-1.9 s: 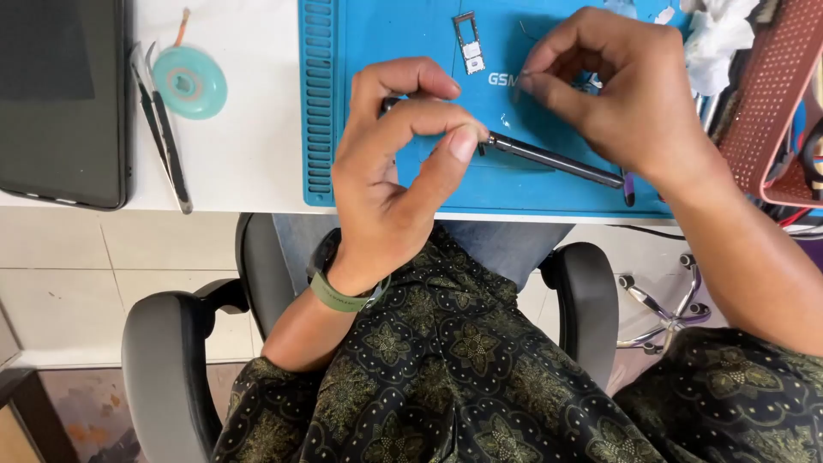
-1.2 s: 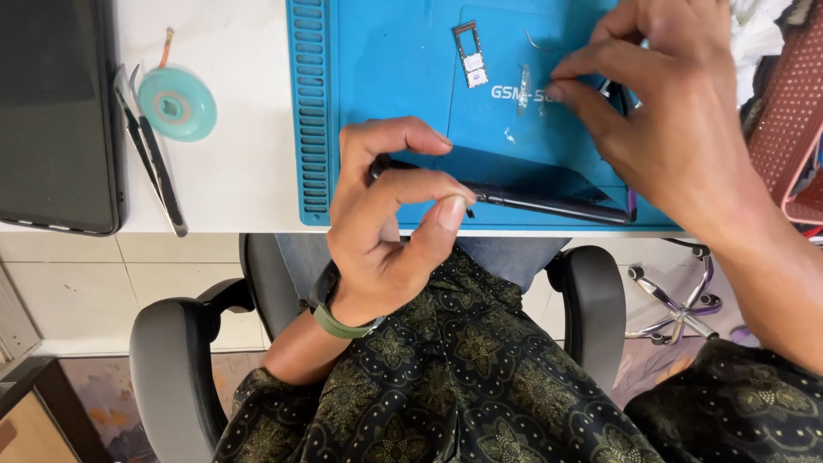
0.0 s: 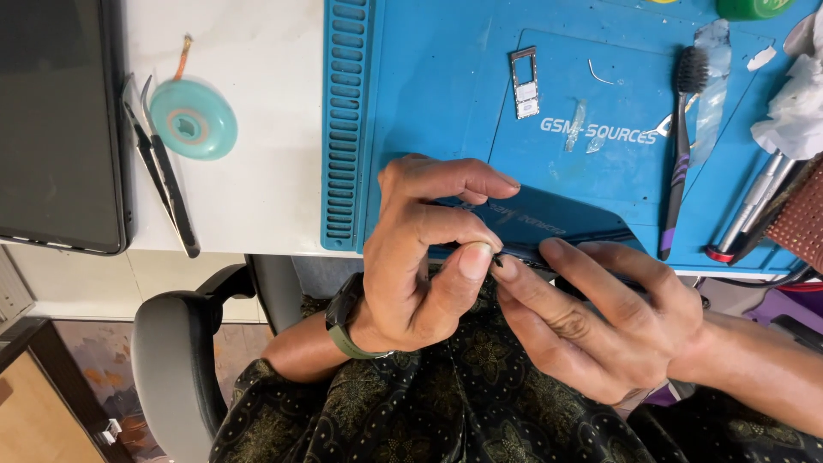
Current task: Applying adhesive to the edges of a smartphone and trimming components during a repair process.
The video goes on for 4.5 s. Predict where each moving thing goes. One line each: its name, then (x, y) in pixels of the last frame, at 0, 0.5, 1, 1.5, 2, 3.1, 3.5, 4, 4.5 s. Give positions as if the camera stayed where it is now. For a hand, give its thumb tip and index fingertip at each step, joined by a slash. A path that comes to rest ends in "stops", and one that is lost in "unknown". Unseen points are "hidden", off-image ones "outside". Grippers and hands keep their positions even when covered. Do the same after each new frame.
dark smartphone: (540, 234) (539, 231) (556, 237) (561, 244) (540, 244) (550, 232) (558, 231) (577, 233) (557, 224)
left hand: (475, 250)/(496, 238) (471, 250)/(492, 234) (485, 246)/(503, 240) (503, 246)/(519, 231) (501, 241)/(525, 212) (531, 244)/(519, 172) (529, 242)/(518, 170) (536, 234)/(524, 166) (531, 233)/(518, 164)
right hand: (510, 321)/(502, 293) (534, 317)/(546, 310) (627, 313)/(638, 287) (588, 291)/(604, 238) (553, 256)/(563, 226) (580, 272)/(577, 224) (559, 283)/(586, 306) (592, 283)/(681, 236) (534, 313)/(546, 304)

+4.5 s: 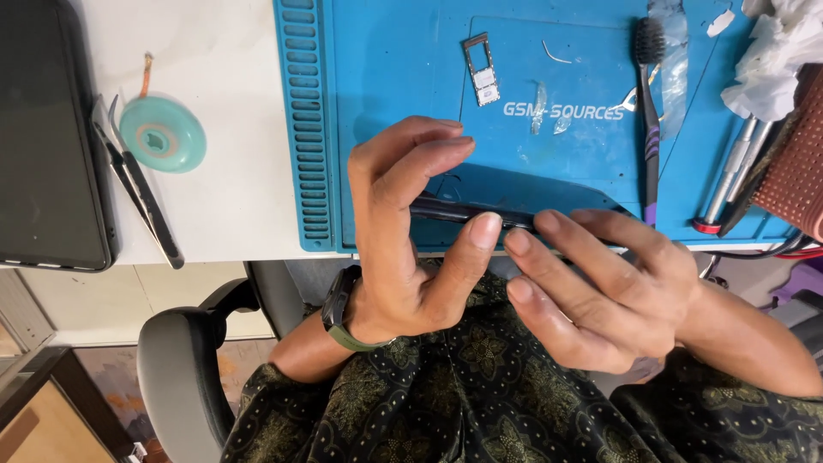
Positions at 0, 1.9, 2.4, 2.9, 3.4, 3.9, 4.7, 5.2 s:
dark smartphone: (517, 208) (514, 214) (517, 216) (523, 216) (530, 210) (534, 205) (537, 209) (517, 206)
left hand: (486, 217)/(466, 151) (495, 234)/(495, 215) (499, 234)/(499, 209) (498, 226)/(510, 209) (505, 227)/(499, 224) (491, 218)/(502, 210) (542, 244)/(484, 233) (469, 204)/(474, 168)

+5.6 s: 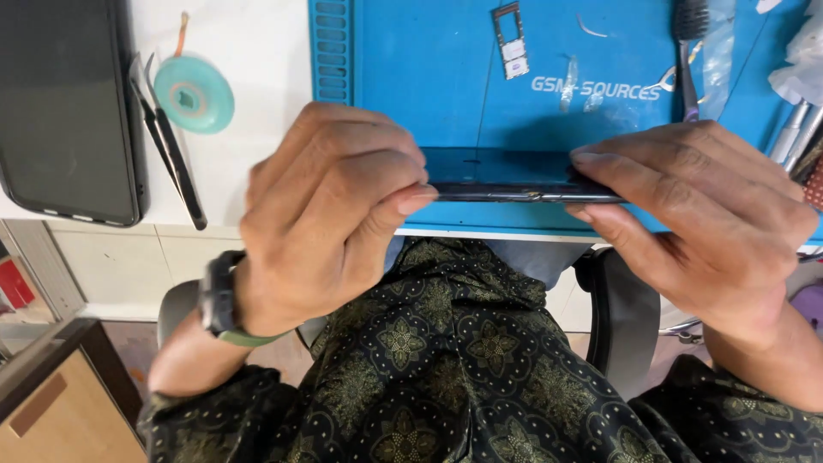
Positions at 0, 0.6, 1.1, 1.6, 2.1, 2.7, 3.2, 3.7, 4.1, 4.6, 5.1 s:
dark smartphone: (521, 183) (542, 187) (535, 182) (541, 183) (561, 193) (607, 195) (591, 208) (612, 222) (591, 171) (598, 152) (607, 124)
yellow and white glue tube: hidden hidden hidden hidden outside outside outside (703, 353) (649, 357) (763, 269) outside
white glue cap: hidden hidden hidden hidden outside hidden hidden (566, 300) (563, 264) (559, 219) (555, 173)
left hand: (426, 191)/(417, 174) (498, 208)/(492, 177) (508, 219)/(501, 192) (511, 219)/(505, 195) (507, 203)/(516, 193) (524, 219)/(535, 221) (534, 221)/(538, 202) (514, 298)/(541, 204) (507, 259)/(526, 224) (549, 238)/(546, 214) (564, 235)/(573, 164)
right hand: (584, 216)/(585, 167) (586, 208)/(601, 166) (498, 383)/(557, 337) (469, 359)/(537, 332) (628, 197)/(626, 178) outside outside (613, 356)/(647, 264) (530, 323)/(567, 237) (583, 302)/(601, 208) (660, 225)/(661, 120)

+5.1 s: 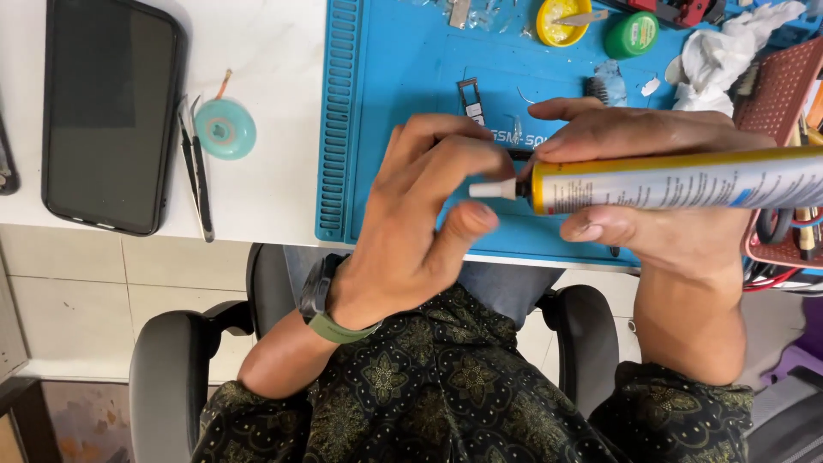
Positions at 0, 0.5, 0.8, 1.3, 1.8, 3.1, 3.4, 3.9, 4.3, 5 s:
dark smartphone: (521, 154) (509, 144) (518, 153) (518, 183) (508, 193) (504, 190) (503, 194) (505, 203) (510, 194) (508, 189)
yellow and white glue tube: (675, 181) (700, 150) (705, 154) (720, 255) (688, 285) (670, 292) (660, 309) (651, 320) (651, 316) (618, 312)
white glue cap: (492, 190) (383, 135) (375, 98) (417, 18) (417, 18) (417, 18) (417, 18) (417, 18) hidden hidden
left hand: (486, 211)/(503, 182) (381, 144)/(401, 173) (374, 96)/(381, 73) (497, 195)/(478, 176) (476, 203)/(459, 176) (463, 210)/(471, 198) (465, 217)/(459, 205) (467, 221)/(458, 211) (466, 221)/(446, 181) (469, 212)/(455, 178)
right hand: (566, 227)/(561, 156) (613, 196)/(575, 127) (617, 182)/(589, 113) (679, 258)/(693, 200) (647, 275)/(627, 232) (597, 313)/(592, 212) (587, 337)/(599, 233) (581, 355)/(617, 253) (586, 350)/(611, 247) (552, 323)/(579, 234)

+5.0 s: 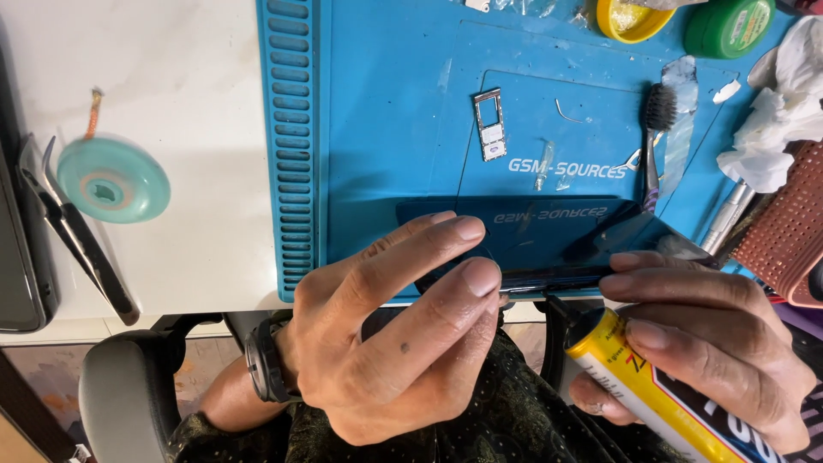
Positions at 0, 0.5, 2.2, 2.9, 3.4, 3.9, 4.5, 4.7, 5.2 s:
dark smartphone: (547, 252) (544, 251) (562, 275) (599, 305) (581, 278) (594, 295) (556, 247) stops
yellow and white glue tube: (669, 401) (709, 376) (784, 209) (726, 141) stops
left hand: (497, 294)/(488, 277) (496, 291)/(488, 278) (476, 261)/(463, 243) (513, 298)/(515, 298) (483, 270)/(505, 269) (499, 299)/(507, 279) (492, 287)/(489, 270) (492, 285)/(487, 269) (522, 285)/(487, 271)
right hand: (585, 403)/(638, 320) (597, 388)/(643, 298) (737, 201)/(752, 291) (512, 317)/(507, 291) (461, 274)/(453, 273) (629, 283)/(687, 251) (597, 301)/(596, 240) (597, 300)/(593, 243) (605, 309)/(590, 266)

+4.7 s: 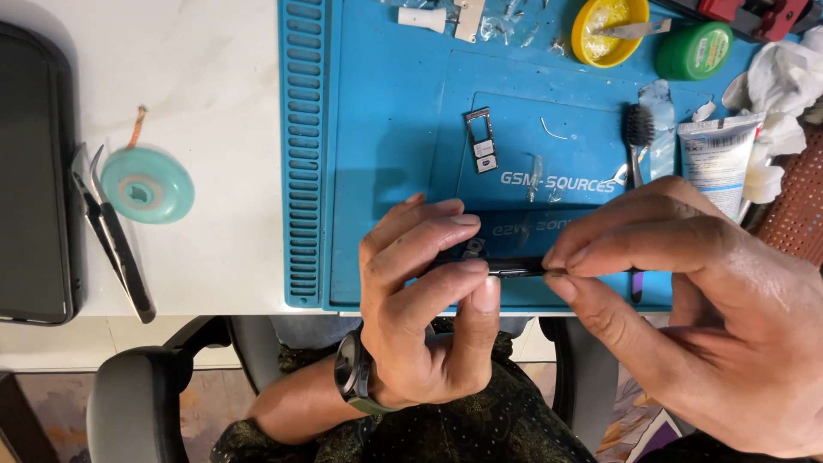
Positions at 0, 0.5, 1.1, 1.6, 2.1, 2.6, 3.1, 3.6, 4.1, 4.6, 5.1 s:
dark smartphone: (538, 252) (539, 255) (545, 256) (546, 267) (546, 267) (547, 265) (553, 267) (544, 259) (543, 262) (544, 257) (534, 257)
left hand: (484, 290)/(478, 273) (511, 289)/(477, 273) (509, 290)/(481, 276) (506, 289)/(473, 284) (515, 301)/(474, 282) (522, 297)/(474, 285) (538, 299)/(478, 287) (533, 299)/(481, 286) (527, 303)/(475, 283) (523, 317)/(495, 260) (511, 293)/(499, 266)
right hand: (585, 307)/(574, 250) (591, 314)/(572, 270) (576, 309)/(553, 274) (547, 288)/(565, 283) (541, 306)/(540, 281) (547, 276)/(569, 241) (558, 282)/(563, 239) (556, 288)/(562, 251) (556, 297)/(559, 254) (548, 302)/(559, 250) (565, 311)/(550, 277)

